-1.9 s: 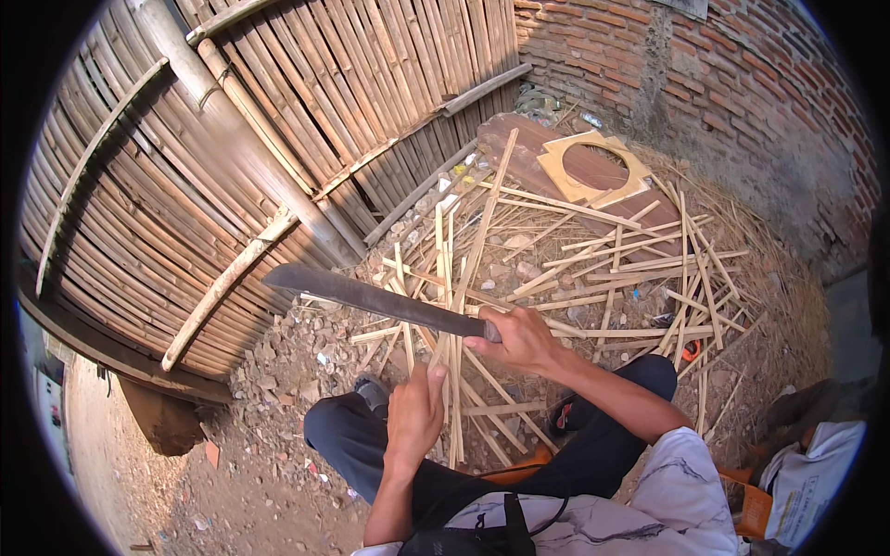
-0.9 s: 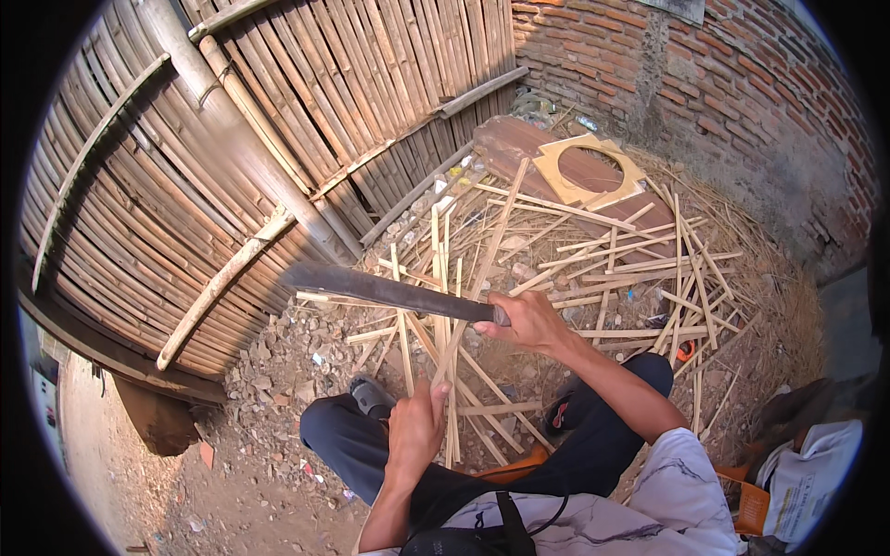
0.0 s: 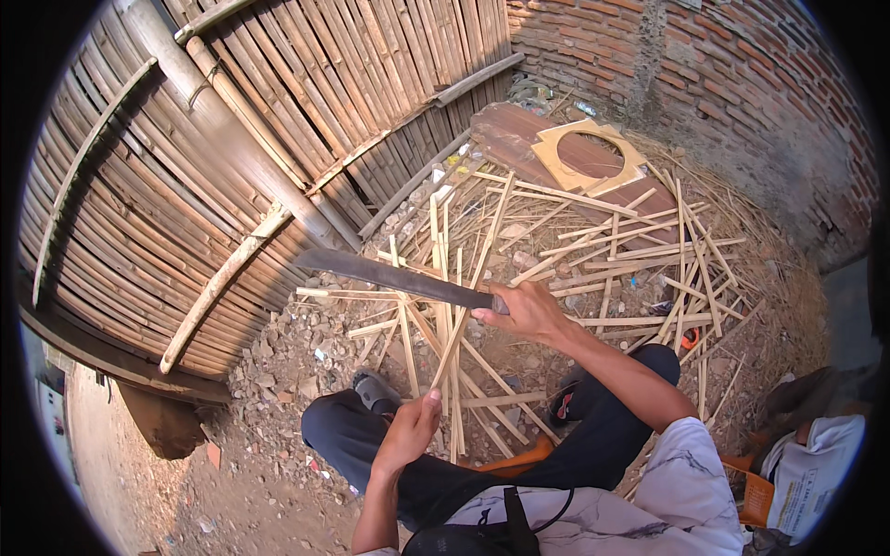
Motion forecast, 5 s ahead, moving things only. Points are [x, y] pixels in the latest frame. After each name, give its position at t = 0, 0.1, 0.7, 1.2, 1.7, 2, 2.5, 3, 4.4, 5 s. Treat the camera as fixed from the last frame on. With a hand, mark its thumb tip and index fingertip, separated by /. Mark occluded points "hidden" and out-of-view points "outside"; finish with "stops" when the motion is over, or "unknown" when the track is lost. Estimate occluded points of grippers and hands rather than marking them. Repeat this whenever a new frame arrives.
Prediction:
machete with dark blade: [400, 279] [390, 316] [419, 273] [405, 289] [421, 251] [388, 305] [570, 168] [525, 143] [377, 295] [391, 276]
long bamboo strip: [460, 322] [454, 336] [452, 331] [440, 331] [434, 330] [443, 339] [397, 352] [441, 366] [442, 342] [442, 346]
left hand: [433, 392]/[432, 425] [429, 391]/[432, 425] [426, 402]/[428, 439] [421, 397]/[423, 430] [420, 395]/[421, 430] [424, 394]/[421, 425] [365, 435]/[369, 466] [392, 431]/[392, 463] [447, 348]/[445, 369] [444, 356]/[441, 375]
right hand: [477, 312]/[500, 301] [472, 328]/[491, 310] [490, 308]/[503, 297] [479, 318]/[493, 299] [481, 305]/[498, 296] [470, 324]/[485, 304] [579, 200]/[578, 237] [510, 245]/[498, 251] [463, 333]/[490, 309] [471, 317]/[491, 306]

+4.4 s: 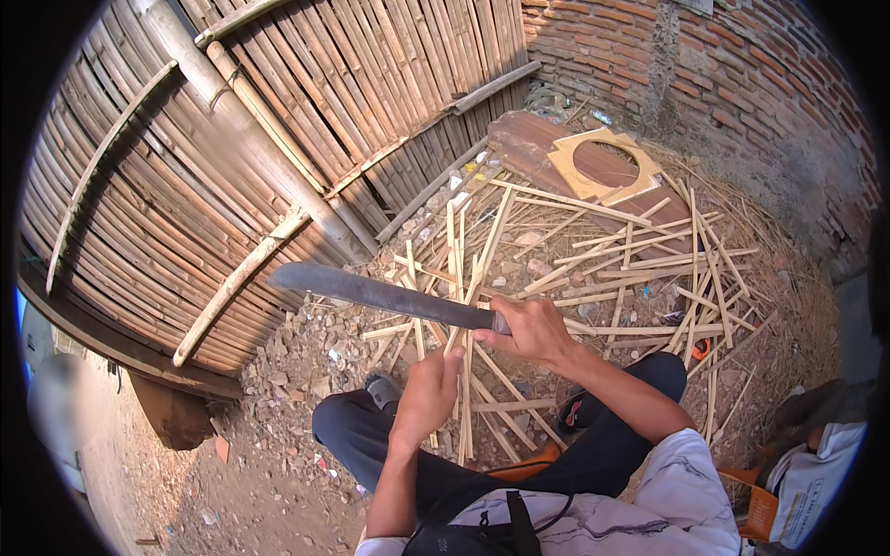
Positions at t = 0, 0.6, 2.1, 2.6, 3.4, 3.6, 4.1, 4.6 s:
machete with dark blade: [392, 297] [406, 279] [541, 175] [582, 168] [583, 171] [565, 163] [390, 290] [400, 282]
long bamboo strip: [453, 345] [453, 348] [437, 372] [416, 358] [421, 355] [425, 353] [438, 343] [441, 348]
left hand: [458, 350]/[456, 371] [454, 359]/[452, 377] [436, 379]/[437, 411] [420, 362]/[415, 379] [426, 362]/[417, 370] [425, 359]/[419, 376] [443, 348]/[438, 367] [443, 357]/[439, 371]
right hand: [474, 337]/[502, 314] [482, 321]/[503, 311] [535, 247]/[528, 266] [557, 235]/[536, 235] [552, 240]/[548, 247] [553, 236]/[548, 247] [469, 337]/[491, 318] [479, 317]/[498, 311]

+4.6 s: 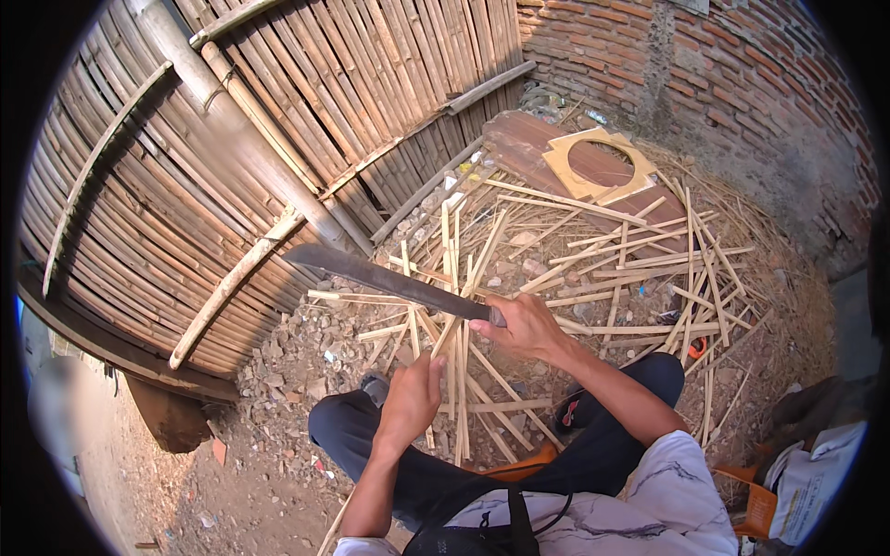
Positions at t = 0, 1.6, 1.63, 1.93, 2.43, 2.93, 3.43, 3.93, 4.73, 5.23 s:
machete with dark blade: [395, 284] [586, 168] [588, 168] [576, 175] [527, 182] [527, 181] [535, 185] [535, 282] [542, 291] [567, 260]
long bamboo strip: [437, 349] [203, 245] [211, 242] [375, 233] [498, 265] [498, 260] [507, 253] [508, 253] [507, 257] [494, 268]
left hand: [438, 359]/[434, 372] [221, 254]/[252, 256] [220, 244]/[252, 246] [390, 234]/[407, 228] [509, 293]/[509, 287] [506, 298]/[505, 282] [493, 182]/[494, 164] [492, 169]/[488, 159] [487, 176]/[482, 165] [469, 189]/[464, 180]
right hand: [474, 318]/[493, 311] [573, 214]/[577, 242] [575, 213]/[578, 241] [558, 227]/[553, 244] [515, 267]/[507, 255] [509, 265]/[509, 263] [518, 259]/[515, 261] [549, 327]/[520, 359] [539, 331]/[521, 362] [520, 340]/[529, 349]

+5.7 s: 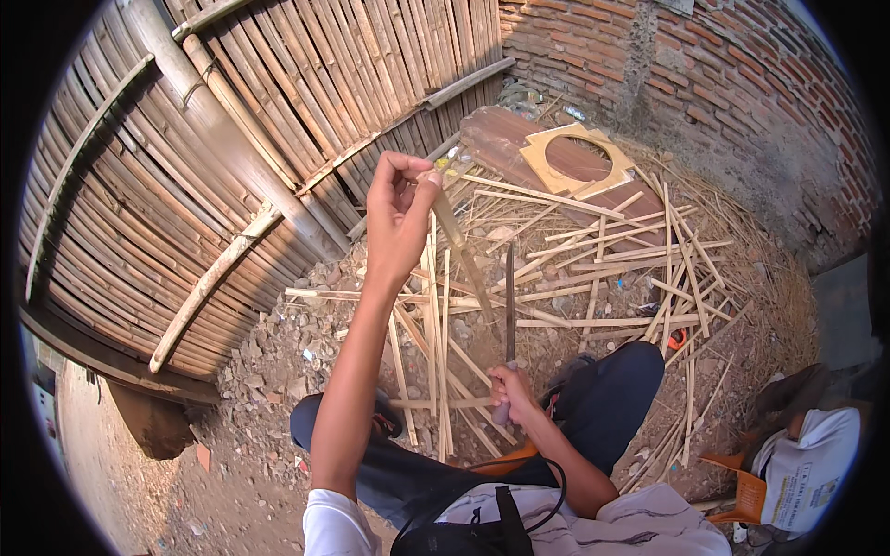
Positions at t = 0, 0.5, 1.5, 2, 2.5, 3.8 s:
machete with dark blade: [510, 320] [495, 322] [535, 276] [534, 280] [521, 268] [496, 307]
long bamboo strip: [466, 257] [477, 264] [474, 279] [476, 273] [482, 284] [479, 285]
left hand: [431, 176]/[426, 168] [434, 161]/[452, 190] [431, 168]/[442, 199] [438, 167]/[444, 202] [443, 167]/[456, 204] [433, 166]/[449, 196]
right hand: [490, 371]/[499, 376] [479, 375]/[488, 381] [493, 362]/[501, 366] [504, 356]/[516, 363] [490, 348]/[500, 354] [482, 367]/[489, 369]

